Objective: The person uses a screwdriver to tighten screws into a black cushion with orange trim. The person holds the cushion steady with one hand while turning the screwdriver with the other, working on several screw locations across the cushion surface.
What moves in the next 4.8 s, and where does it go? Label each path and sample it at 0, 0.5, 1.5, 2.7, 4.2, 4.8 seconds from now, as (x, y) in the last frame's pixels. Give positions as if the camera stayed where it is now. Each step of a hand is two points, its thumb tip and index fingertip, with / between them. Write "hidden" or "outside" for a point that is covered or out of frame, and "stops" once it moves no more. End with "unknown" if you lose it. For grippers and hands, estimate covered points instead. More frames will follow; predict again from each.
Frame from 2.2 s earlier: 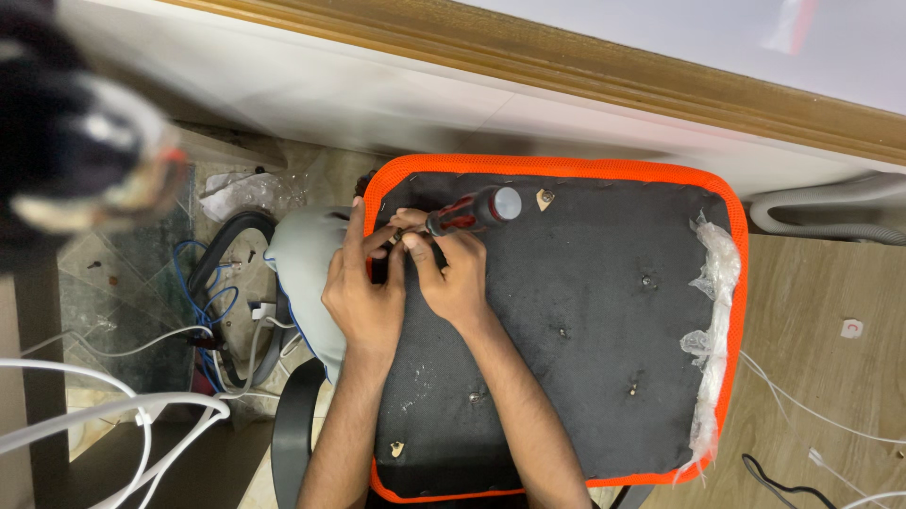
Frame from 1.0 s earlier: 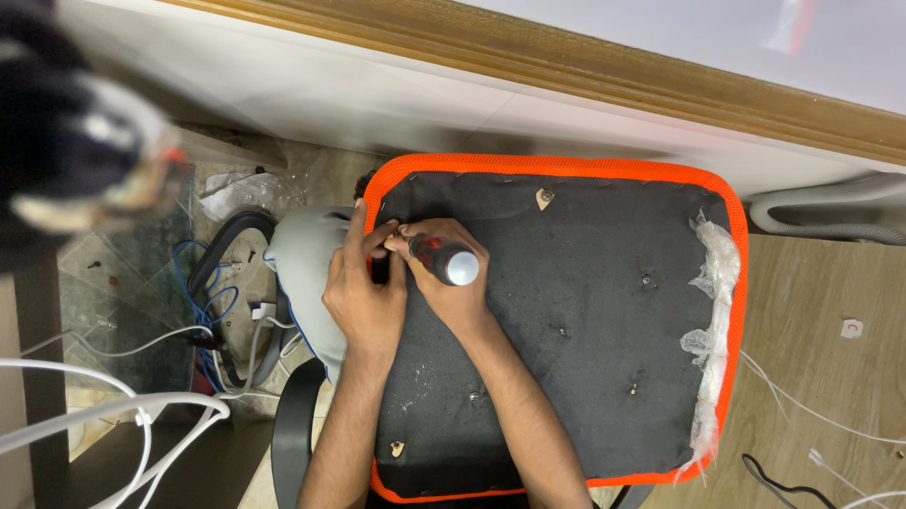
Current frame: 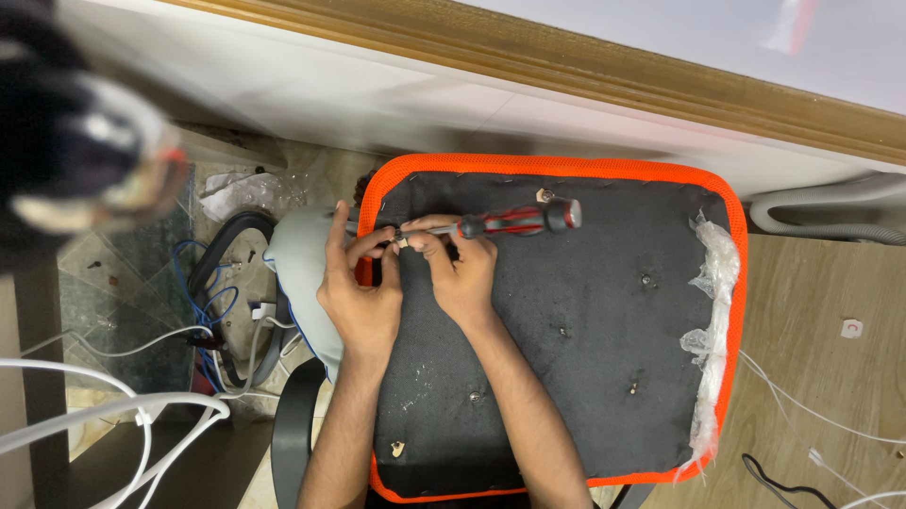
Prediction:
red and black screwdriver: (503, 222) (495, 238) (427, 217) (381, 266) (440, 247) (385, 263)
left hand: (392, 249)/(338, 201) (389, 249)/(356, 200) (388, 248)/(364, 204) (387, 242)/(364, 202) (391, 249)/(372, 212) (397, 243)/(369, 211)
right hand: (417, 232)/(416, 227) (424, 233)/(420, 225) (387, 236)/(391, 230) (398, 237)/(385, 229) (406, 245)/(392, 226) (400, 238)/(396, 235)

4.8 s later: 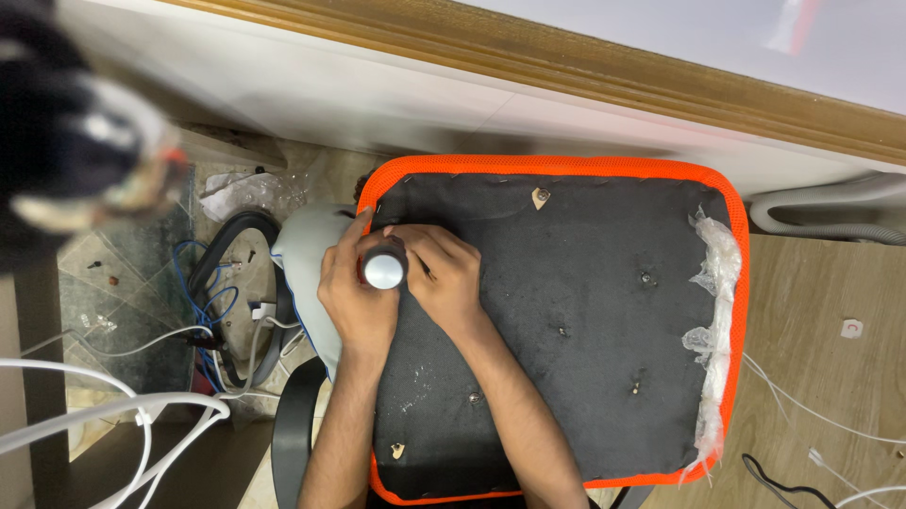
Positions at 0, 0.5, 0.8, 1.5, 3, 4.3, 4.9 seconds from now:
red and black screwdriver: (384, 263) (409, 258) (540, 251) (640, 293) (655, 332) (693, 360) (710, 337)
black seat cushion with orange trim: (551, 322) (549, 321) (546, 320) (537, 318) (541, 316) stops
left hand: (395, 243)/(367, 211) (390, 248)/(338, 203) (395, 254)/(363, 213) (503, 347)/(493, 279) (483, 307)/(462, 253) (524, 396)/(521, 334) (537, 327)/(523, 261)
right hand: (398, 238)/(394, 235) (397, 239)/(401, 233) (450, 245)/(455, 244) (550, 280)/(559, 276) (570, 294)/(578, 292) (611, 343)/(619, 340) (625, 304)/(632, 305)

